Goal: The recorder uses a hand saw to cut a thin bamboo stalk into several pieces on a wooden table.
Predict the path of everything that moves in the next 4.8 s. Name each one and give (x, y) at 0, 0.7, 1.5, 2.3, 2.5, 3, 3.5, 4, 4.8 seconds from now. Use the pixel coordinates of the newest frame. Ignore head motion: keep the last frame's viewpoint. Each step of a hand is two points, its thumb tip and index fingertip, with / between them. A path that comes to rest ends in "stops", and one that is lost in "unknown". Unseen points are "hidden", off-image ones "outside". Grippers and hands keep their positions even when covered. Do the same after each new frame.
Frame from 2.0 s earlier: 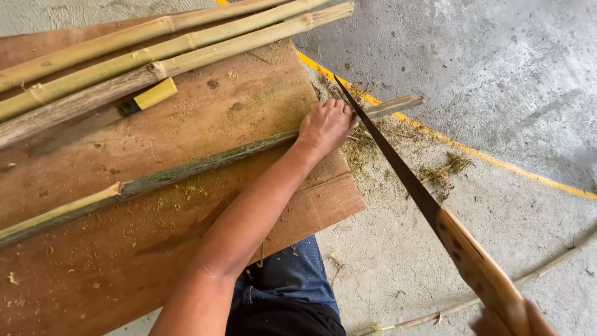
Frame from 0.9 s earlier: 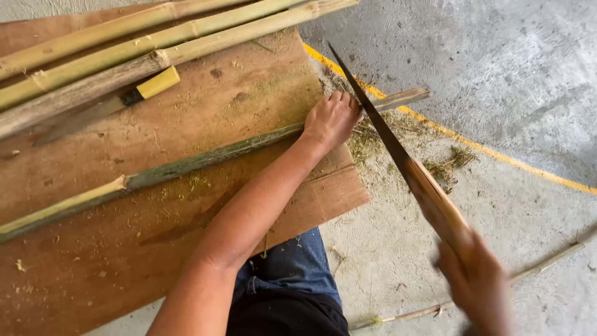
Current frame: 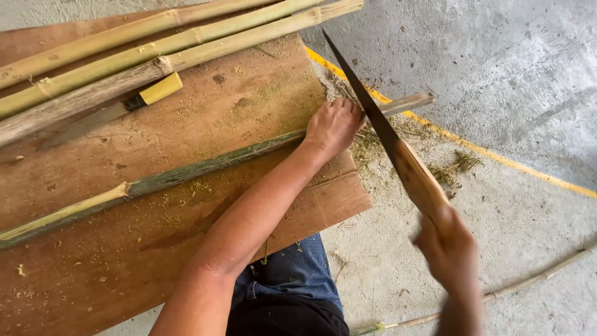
hand saw with wooden handle: (391, 142) (397, 162) (381, 126) (416, 186) (386, 135) (383, 129) (378, 115) (385, 130) (404, 162)
left hand: (357, 115)/(355, 113) (356, 114)/(359, 103) (362, 119)/(358, 113) (359, 121)/(359, 113) (360, 124)/(357, 116) (359, 120)/(359, 112) (351, 115)/(359, 108) (351, 129)/(347, 123) (355, 126)/(352, 120)
right hand: (425, 228)/(429, 219) (440, 255)/(442, 245) (409, 206)/(411, 201) (461, 278)/(464, 259) (423, 224)/(428, 216) (429, 218)/(430, 212) (405, 190)/(408, 186) (409, 201)/(410, 198) (448, 251)/(458, 231)

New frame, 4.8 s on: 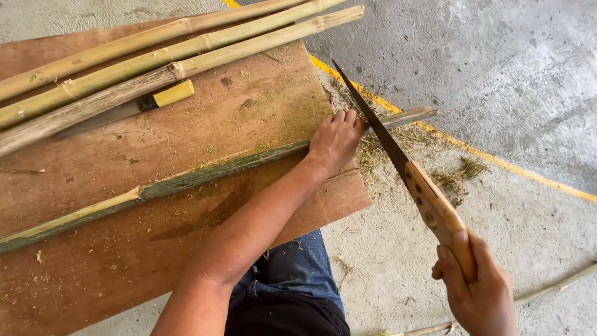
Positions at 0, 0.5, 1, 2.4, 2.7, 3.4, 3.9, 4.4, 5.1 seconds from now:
hand saw with wooden handle: (400, 162) (397, 169) (423, 231) (417, 246) (400, 211) (388, 181) (395, 192) stops
thin green bamboo stalk: (221, 169) (222, 166) (220, 164) (218, 158) (218, 160) (220, 156) stops
left hand: (355, 131)/(352, 126) (352, 123)/(351, 117) (349, 120)/(346, 113) (350, 113)/(339, 107) (348, 112)/(340, 108) (359, 122)/(342, 119) (356, 122)/(343, 117) (352, 125)/(343, 119) (348, 124)/(345, 114)
right hand: (444, 248)/(454, 229) (421, 249)/(427, 247) (460, 314)/(475, 305) (417, 277)/(427, 266) (413, 276)/(419, 266) (398, 247)/(405, 241) (412, 265)/(422, 255) (415, 265)/(425, 256) (419, 265)/(427, 257)

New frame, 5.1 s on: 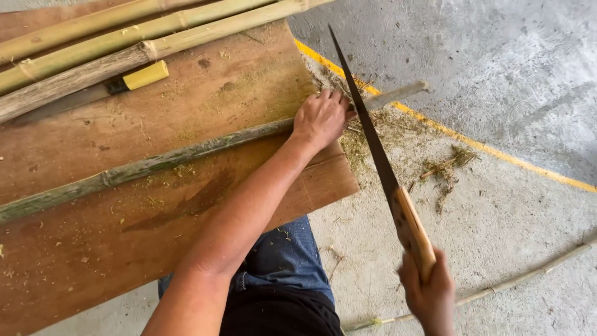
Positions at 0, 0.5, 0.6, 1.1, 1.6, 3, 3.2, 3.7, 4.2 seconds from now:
hand saw with wooden handle: (390, 184) (385, 170) (390, 185) (386, 166) (384, 162) (377, 156) (374, 145) (386, 172) (374, 145)
thin green bamboo stalk: (210, 147) (208, 142) (208, 146) (207, 146) (211, 148) (222, 153) (218, 157) (212, 165) (209, 153)
left hand: (339, 112)/(337, 102) (347, 109)/(332, 107) (348, 108)/(334, 106) (345, 111)/(335, 107) (344, 113)/(337, 106) (344, 117)/(335, 113) (344, 119)/(336, 114) (338, 114)/(337, 106) (338, 112)/(333, 105)
right hand: (408, 256)/(417, 248) (410, 262)/(413, 251) (422, 279)/(423, 266) (412, 253)/(410, 251) (410, 250)/(413, 246) (403, 240)/(412, 225) (402, 225)/(408, 215) (421, 251)/(426, 244) (407, 232)/(410, 229)

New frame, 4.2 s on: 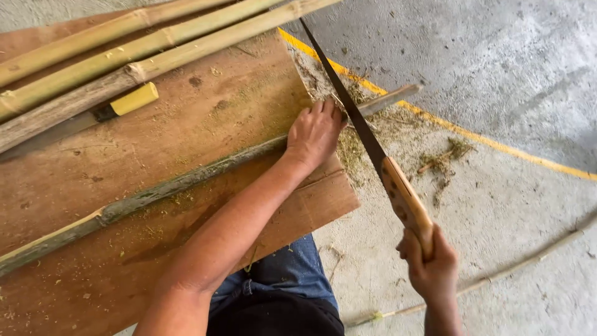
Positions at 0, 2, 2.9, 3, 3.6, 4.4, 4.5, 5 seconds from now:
hand saw with wooden handle: (378, 156) (399, 199) (429, 220) (430, 223) (381, 143) (421, 189) (415, 184) (408, 182)
thin green bamboo stalk: (209, 171) (205, 172) (207, 176) (207, 177) (208, 177) (212, 183) (210, 185) (208, 188)
left hand: (341, 123)/(335, 115) (330, 120)/(325, 110) (339, 122)/(333, 116) (340, 122)/(334, 116) (345, 127)/(350, 111) (346, 129)/(343, 117) stops
right hand: (415, 246)/(418, 242) (428, 306)/(435, 293) (435, 268)/(441, 249) (436, 267)/(444, 245) (433, 229)/(437, 179) (467, 264)/(476, 222) (452, 254)/(464, 209) (442, 265)/(455, 217)

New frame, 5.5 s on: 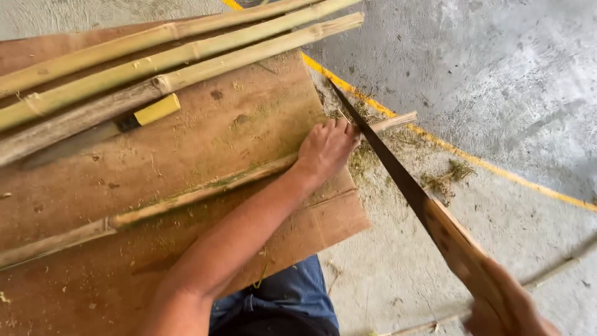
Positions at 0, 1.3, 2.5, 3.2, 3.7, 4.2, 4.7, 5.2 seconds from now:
hand saw with wooden handle: (420, 201) (396, 169) (418, 190) (378, 137) (375, 135) (382, 132) (421, 180) (389, 145)
left hand: (349, 131)/(358, 117) (357, 137)/(359, 125) (355, 133)/(357, 123) (356, 137)/(360, 127) (357, 139)/(364, 125) (350, 133)/(362, 126) (362, 138)/(367, 123) (359, 137)/(366, 128)
right hand: (476, 300)/(490, 262) (443, 260)/(457, 218) (475, 290)/(495, 246) (415, 205)/(426, 170) (415, 205)/(427, 169) (408, 206)/(422, 178) (487, 279)/(501, 236) (434, 235)/(454, 188)

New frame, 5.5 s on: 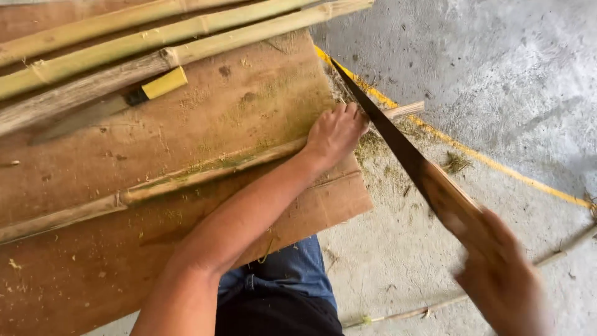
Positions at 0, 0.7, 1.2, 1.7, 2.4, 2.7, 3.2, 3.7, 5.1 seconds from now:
hand saw with wooden handle: (416, 165) (388, 134) (383, 126) (384, 136) (389, 132) (402, 150) (406, 157) (424, 167) (464, 221)
left hand: (358, 128)/(364, 118) (357, 126)/(362, 125) (362, 126)/(366, 120) (361, 128)/(364, 118) (356, 129)/(366, 119) (363, 131)/(364, 118) (359, 126)/(361, 119) (358, 123)/(366, 113) (361, 130)/(350, 126)
right hand: (465, 259)/(489, 218) (426, 206)/(437, 169) (418, 198)/(430, 161) (423, 208)/(432, 177) (433, 215)/(451, 173) (440, 233)/(459, 193) (451, 246)/(473, 199) (488, 258)/(504, 214) (546, 308)/(563, 272)

